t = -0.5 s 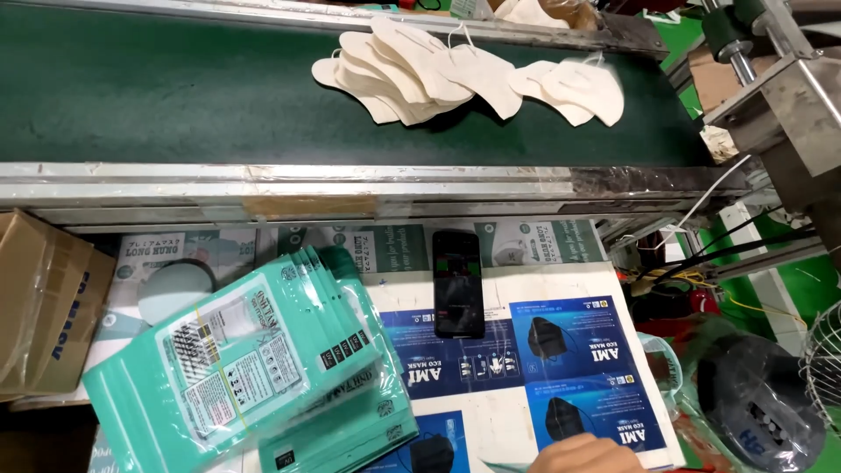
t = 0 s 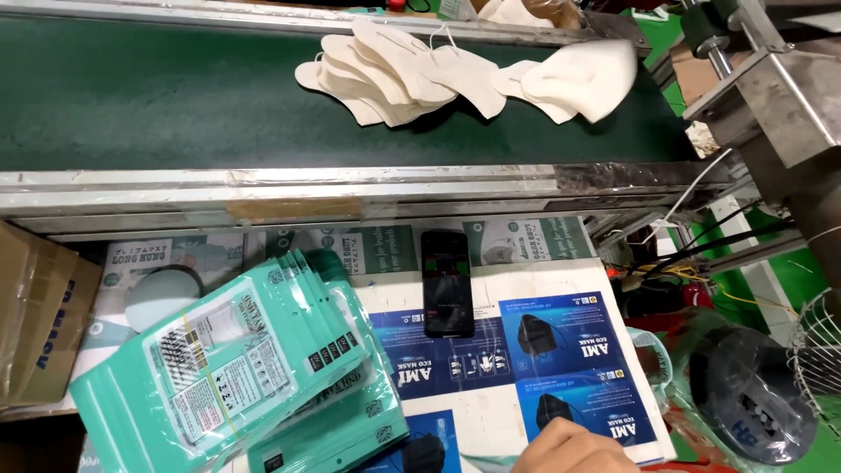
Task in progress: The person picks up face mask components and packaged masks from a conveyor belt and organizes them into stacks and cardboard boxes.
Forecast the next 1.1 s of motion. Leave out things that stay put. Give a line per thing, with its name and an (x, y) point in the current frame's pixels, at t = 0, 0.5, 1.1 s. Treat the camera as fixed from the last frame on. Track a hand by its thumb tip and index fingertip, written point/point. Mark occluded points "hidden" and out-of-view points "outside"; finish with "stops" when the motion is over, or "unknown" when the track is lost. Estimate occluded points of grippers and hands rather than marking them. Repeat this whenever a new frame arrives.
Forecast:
teal plastic mask pouch: (497, 464) (492, 447) (473, 454)
left hand: (635, 469)/outside outside (621, 465)/(614, 458)

